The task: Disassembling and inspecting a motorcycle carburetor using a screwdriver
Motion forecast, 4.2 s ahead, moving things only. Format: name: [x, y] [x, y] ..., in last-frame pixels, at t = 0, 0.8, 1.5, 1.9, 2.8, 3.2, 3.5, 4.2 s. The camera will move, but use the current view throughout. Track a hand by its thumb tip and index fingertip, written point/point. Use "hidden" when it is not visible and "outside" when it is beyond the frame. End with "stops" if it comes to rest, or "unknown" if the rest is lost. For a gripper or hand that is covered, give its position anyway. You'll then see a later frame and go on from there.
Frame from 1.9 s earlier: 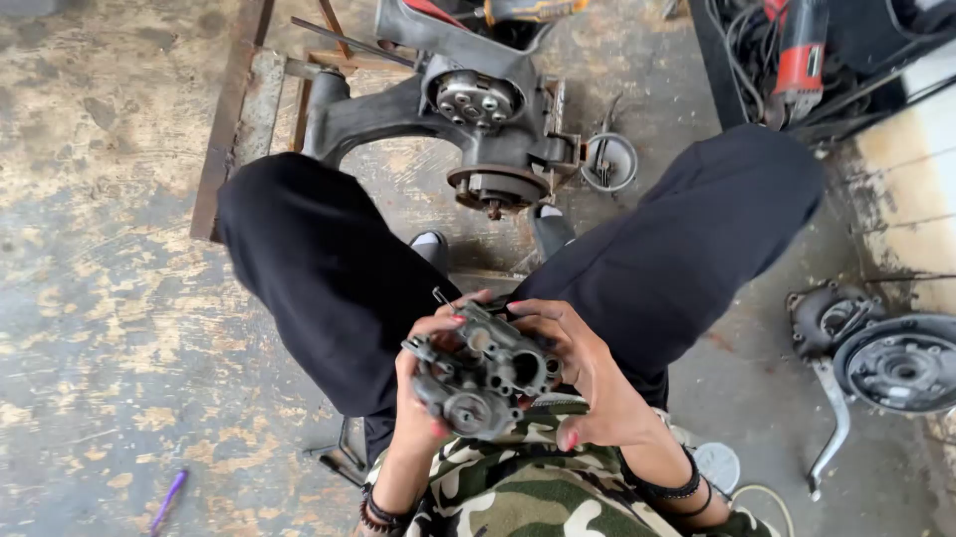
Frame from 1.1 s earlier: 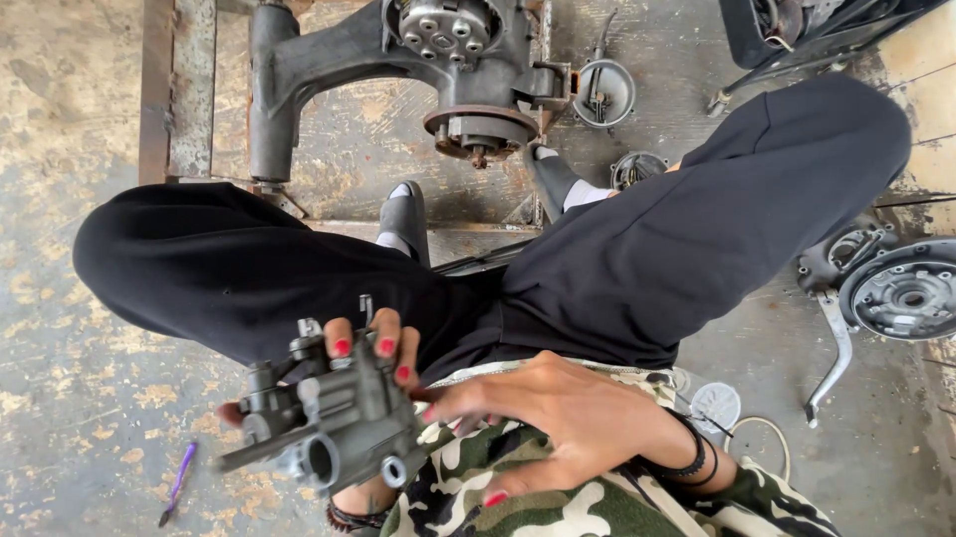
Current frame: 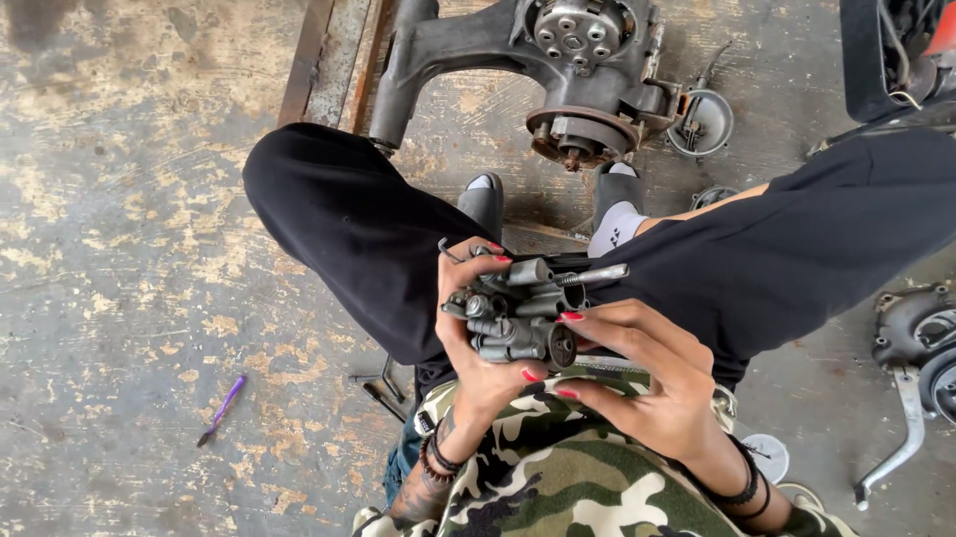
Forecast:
grey metal carburetor: [515, 310] [523, 322] [536, 337] [540, 338] [550, 342] [547, 339] [545, 336] [543, 332]
left hand: [539, 379]/[510, 268] [576, 385]/[522, 296] [592, 412]/[545, 312] [591, 408]/[549, 311] [598, 404]/[559, 314] [597, 394]/[555, 309] [595, 395]/[554, 305] [591, 391]/[556, 300]
right hand: [557, 390]/[573, 320] [589, 383]/[598, 353] [612, 402]/[618, 365] [600, 391]/[621, 379] [617, 393]/[617, 379] [612, 375]/[618, 373] [609, 382]/[619, 368] [609, 384]/[614, 362]

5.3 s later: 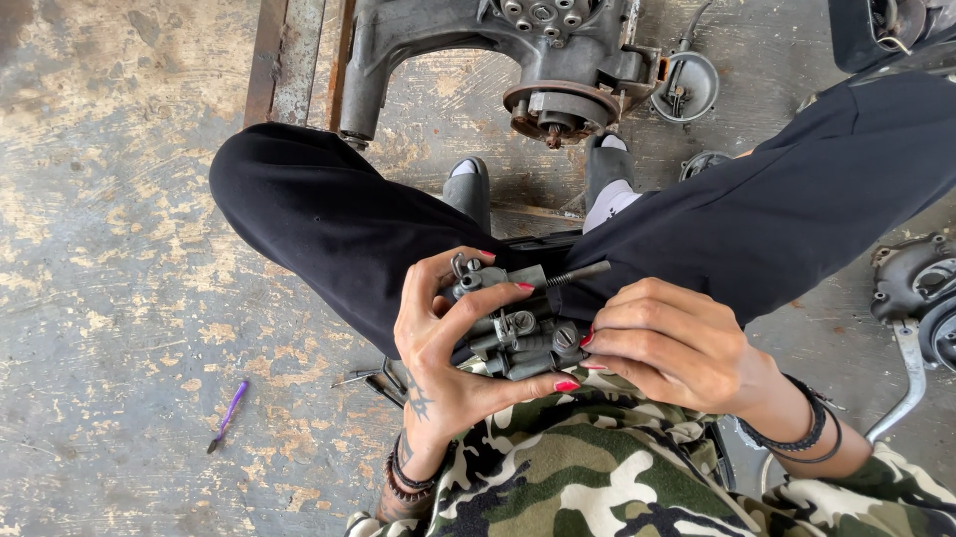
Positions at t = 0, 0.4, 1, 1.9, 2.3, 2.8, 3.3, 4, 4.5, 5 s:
left hand: [571, 373]/[522, 286] [572, 372]/[519, 291] [572, 388]/[520, 298] [576, 381]/[526, 312] [579, 390]/[526, 303] [574, 386]/[522, 298] [579, 384]/[529, 304] [575, 393]/[527, 304] [577, 389]/[532, 300] [573, 388]/[528, 295]
right hand: [587, 363]/[592, 344] [589, 363]/[596, 341] [580, 368]/[593, 350] [597, 362]/[601, 356] [599, 369]/[601, 359] [596, 368]/[598, 349] [594, 368]/[602, 356] [588, 385]/[596, 353] stops

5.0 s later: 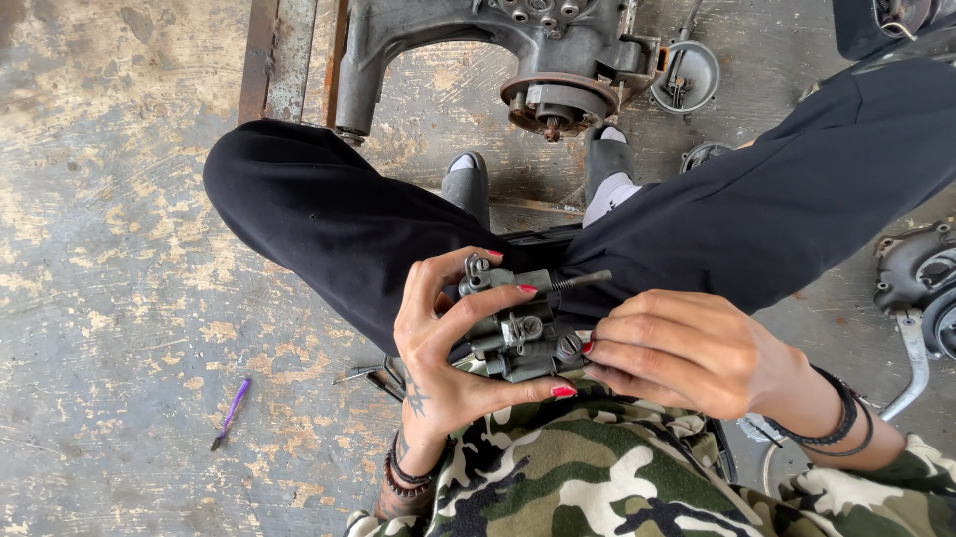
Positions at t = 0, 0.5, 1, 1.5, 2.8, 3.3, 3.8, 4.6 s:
grey metal carburetor: [520, 321] [513, 318] [514, 323] [514, 324] [658, 211] hidden hidden [535, 245]
silver open-ended wrench: [384, 386] [384, 386] [384, 386] [384, 386] [384, 386] [384, 386] [366, 381] [333, 398]
left hand: [571, 383]/[525, 289] [566, 365]/[523, 283] [569, 375]/[526, 292] [572, 372]/[531, 290] [278, 326]/[270, 322] [375, 365]/[365, 373] [357, 358]/[361, 373] [304, 412]/[329, 411]
right hand: [588, 373]/[602, 349] [587, 365]/[591, 340] [593, 372]/[592, 347] [585, 366]/[592, 342] [696, 171]/[651, 104] unknown

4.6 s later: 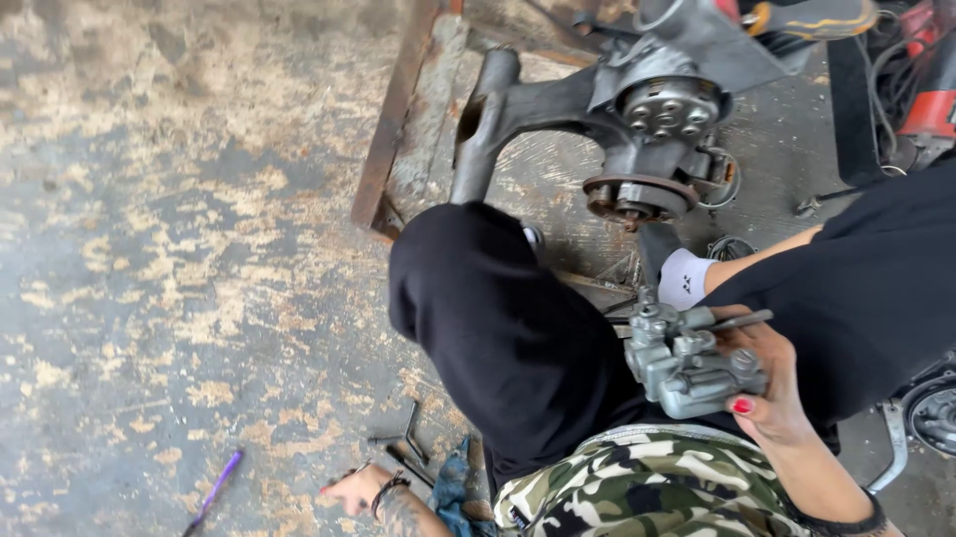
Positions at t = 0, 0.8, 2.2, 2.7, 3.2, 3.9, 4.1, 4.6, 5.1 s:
grey metal carburetor: [687, 358] [951, 148] [731, 209] [811, 99] [769, 122] [776, 99] [772, 101] [796, 75] [801, 74]
silver open-ended wrench: [353, 474] hidden [884, 122] [922, 108] [934, 103] [833, 143] [827, 162] [853, 166] [826, 169]
left hand: [321, 493]/[344, 489] [928, 222]/[876, 115] [704, 206]/[708, 224] [855, 102]/[787, 88] [811, 143]/[755, 101] [815, 118]/[746, 63] [813, 122]/[740, 64] [831, 88]/[751, 43] [830, 91]/[759, 40]
right hand: [730, 393]/[707, 312] outside [919, 113]/[891, 118] [920, 84]/[878, 118] [914, 98]/[888, 104] [866, 150]/[818, 162] [830, 167]/[816, 177] [839, 167]/[836, 165] [820, 182]/[822, 178]

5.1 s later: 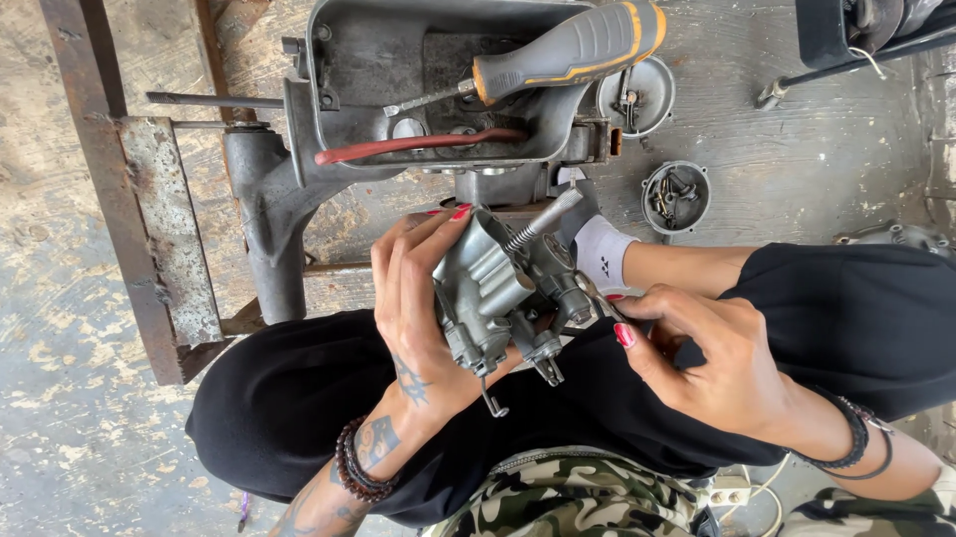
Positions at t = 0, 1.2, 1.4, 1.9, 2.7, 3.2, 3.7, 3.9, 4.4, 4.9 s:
grey metal carburetor: [511, 295] [511, 296] [515, 299] [522, 292] [536, 312] [537, 299] [555, 298] [553, 297] [552, 300] [519, 275]
silver open-ended wrench: [627, 318] [647, 321] [658, 325] [663, 330] [726, 309] [777, 347] [834, 335] [790, 352] [715, 347] [697, 384]
left hand: [540, 337]/[461, 224] [545, 346]/[493, 222] [551, 343]/[479, 217] [544, 349]/[481, 223] [559, 363]/[529, 236] [570, 342]/[526, 230] [596, 342]/[556, 243] [595, 342]/[552, 244] [589, 343]/[546, 245] [563, 309]/[523, 230]
right hand: [627, 326]/[630, 319] [644, 334]/[646, 326] [657, 330]/[652, 318] [664, 327]/[659, 319] [741, 322]/[716, 289] [780, 375]/[740, 345] [827, 352]/[744, 321] [762, 378]/[705, 337] [699, 367]/[664, 332] [675, 395]/[647, 341]

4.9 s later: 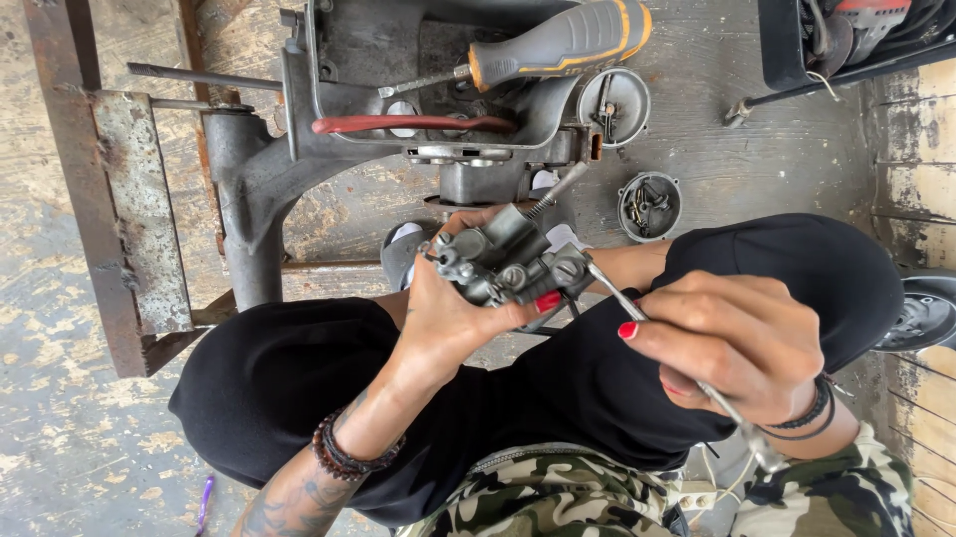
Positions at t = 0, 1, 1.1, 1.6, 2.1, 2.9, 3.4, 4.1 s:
grey metal carburetor: [511, 265] [529, 273] [529, 275] [532, 280] [500, 259] [503, 262] [519, 272] [532, 291]
silver open-ended wrench: [684, 362] [731, 347] [717, 348] [704, 344] [677, 332] [684, 300] [794, 235] [695, 290]
left hand: [554, 298]/[515, 222] [570, 308]/[524, 229] [572, 309]/[522, 234] [575, 314]/[522, 232] [549, 284]/[507, 222] [522, 274]/[503, 226] [552, 297]/[528, 248] [550, 319]/[530, 256]
right hand: [665, 373]/[637, 324] [722, 367]/[667, 309] [715, 372]/[664, 312] [691, 362]/[645, 316] [673, 348]/[626, 314] [711, 328]/[662, 295] [742, 237]/[713, 260] [616, 316]/[604, 284]

